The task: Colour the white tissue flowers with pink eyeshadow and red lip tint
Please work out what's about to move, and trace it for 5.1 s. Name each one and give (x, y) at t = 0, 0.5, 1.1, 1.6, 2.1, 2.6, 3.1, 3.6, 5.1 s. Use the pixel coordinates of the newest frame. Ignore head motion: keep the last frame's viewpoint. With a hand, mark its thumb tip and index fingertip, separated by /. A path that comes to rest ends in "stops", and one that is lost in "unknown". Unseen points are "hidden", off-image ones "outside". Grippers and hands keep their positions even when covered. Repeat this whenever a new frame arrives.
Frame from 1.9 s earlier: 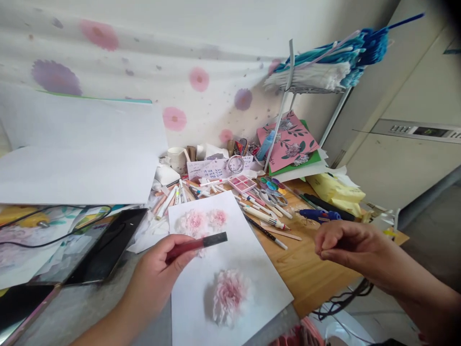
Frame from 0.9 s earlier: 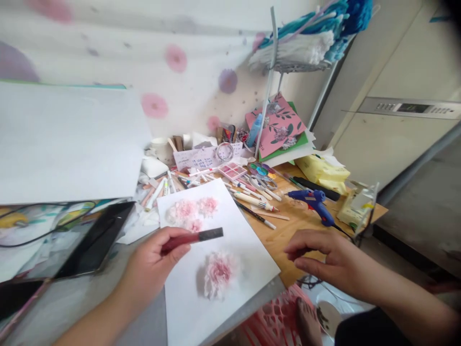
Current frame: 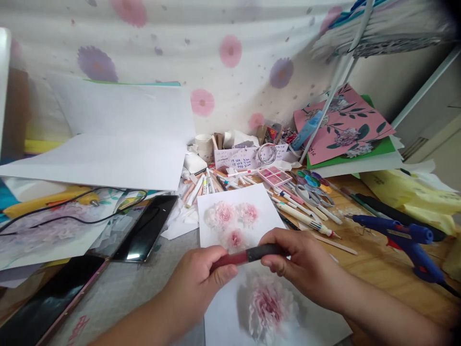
red lip tint tube: (229, 259) (231, 261) (231, 262) (235, 260) (235, 260) (234, 259) (237, 264) (237, 262) (240, 277)
lip tint applicator with black cap: (259, 253) (263, 257) (267, 256) (278, 254) (296, 250) (338, 245) (337, 254) (320, 252) (303, 251)
left hand: (237, 267)/(221, 282) (239, 269)/(224, 280) (240, 269)/(225, 279) (240, 267)/(225, 280) (241, 267)/(226, 281) (240, 265)/(225, 277) (242, 272)/(228, 282) (241, 272)/(228, 282) (244, 289)/(238, 292)
right hand: (258, 257)/(264, 265) (266, 262)/(261, 256) (273, 268)/(267, 251) (283, 261)/(278, 252) (301, 250)/(293, 249) (355, 243)/(341, 237) (357, 250)/(342, 244) (340, 240)/(340, 271) (328, 248)/(309, 253)

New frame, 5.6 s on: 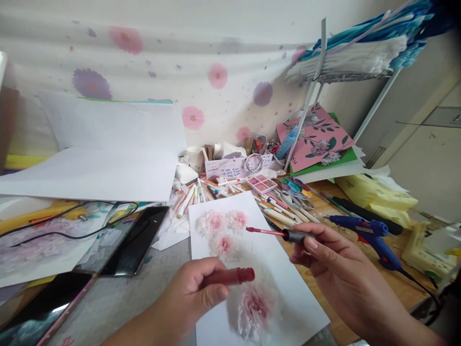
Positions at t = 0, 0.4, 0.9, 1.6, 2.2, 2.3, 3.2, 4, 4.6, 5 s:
red lip tint tube: (228, 277) (227, 266) (227, 255) (223, 250) (220, 244) (220, 243) (211, 230) (216, 233) (217, 243) (225, 256)
lip tint applicator with black cap: (290, 235) (293, 235) (281, 239) (276, 254) (275, 269) (275, 270) (280, 283) (345, 251) (391, 228) (366, 252)
left hand: (231, 285)/(225, 295) (228, 271)/(225, 283) (221, 262)/(229, 272) (217, 259)/(228, 269) (213, 254)/(224, 264) (214, 254)/(223, 264) (208, 242)/(215, 251) (211, 243)/(218, 251) (215, 250)/(222, 253) (223, 265)/(230, 266)
right hand: (306, 236)/(297, 230) (309, 237)/(299, 230) (298, 240)/(289, 235) (293, 249)/(282, 250) (289, 260)/(280, 264) (289, 259)/(279, 264) (292, 267)/(281, 277) unknown

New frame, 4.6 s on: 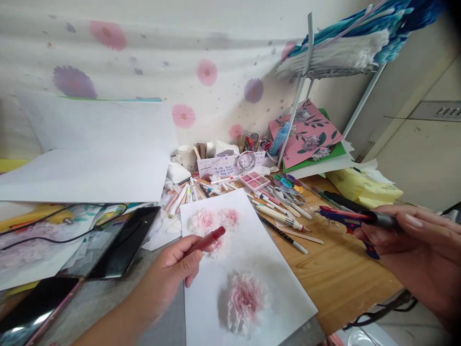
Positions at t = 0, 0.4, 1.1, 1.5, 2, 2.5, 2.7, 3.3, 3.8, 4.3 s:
red lip tint tube: (206, 241) (214, 254) (217, 269) (221, 254) stops
lip tint applicator with black cap: (373, 219) (348, 244) (321, 266) (286, 286) (280, 282) (283, 276) (283, 273) (291, 293) (288, 281) (294, 273)
left hand: (204, 248)/(212, 251) (210, 262)/(220, 263) (216, 273)/(224, 267) (217, 261)/(222, 266) (219, 259)/(223, 266) (217, 259)/(223, 263) (217, 259)/(223, 264) stops
right hand: (389, 212)/(378, 212) (377, 249)/(362, 236) (346, 276)/(336, 255) (294, 282)/(289, 276) (288, 278)/(283, 274) (287, 273)/(284, 272) (291, 274)/(287, 272) (296, 281)/(292, 278) (296, 278)/(293, 275) (299, 269)/(296, 267)

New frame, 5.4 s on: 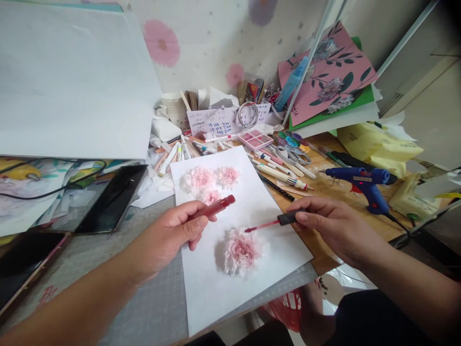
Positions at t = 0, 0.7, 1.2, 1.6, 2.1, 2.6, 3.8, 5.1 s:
lip tint applicator with black cap: (283, 220) (281, 219) (275, 225) (278, 217) (297, 208) (305, 200) (287, 247) (288, 230)
right hand: (290, 215)/(287, 214) (289, 217)/(284, 216) (283, 221)/(279, 217) (285, 217)/(281, 213) (311, 209)/(305, 197) (322, 203)/(319, 193) (296, 239)/(290, 237) (299, 227)/(297, 227)

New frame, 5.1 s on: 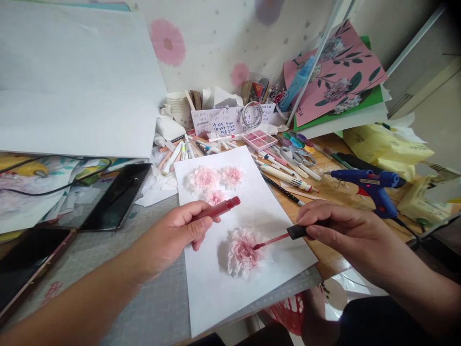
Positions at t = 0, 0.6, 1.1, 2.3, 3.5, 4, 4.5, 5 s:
lip tint applicator with black cap: (293, 233) (291, 239) (281, 233) (306, 209) (287, 223) (285, 227) (297, 231) (304, 226)
right hand: (305, 230)/(302, 230) (301, 233)/(299, 234) (292, 233)/(294, 231) (323, 215)/(327, 203) (294, 222)/(292, 221) (294, 220)/(291, 220) (305, 220)/(302, 223) (311, 225)/(309, 226)

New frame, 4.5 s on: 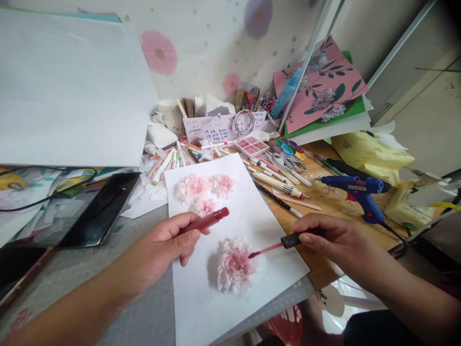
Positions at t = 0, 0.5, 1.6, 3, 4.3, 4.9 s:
lip tint applicator with black cap: (288, 241) (295, 235) (297, 248) (299, 237) (299, 235) (290, 228)
right hand: (295, 230)/(293, 231) (301, 235)/(300, 234) (304, 243)/(299, 240) (307, 235)/(303, 233) (306, 228)/(303, 228) (296, 227)/(294, 227)

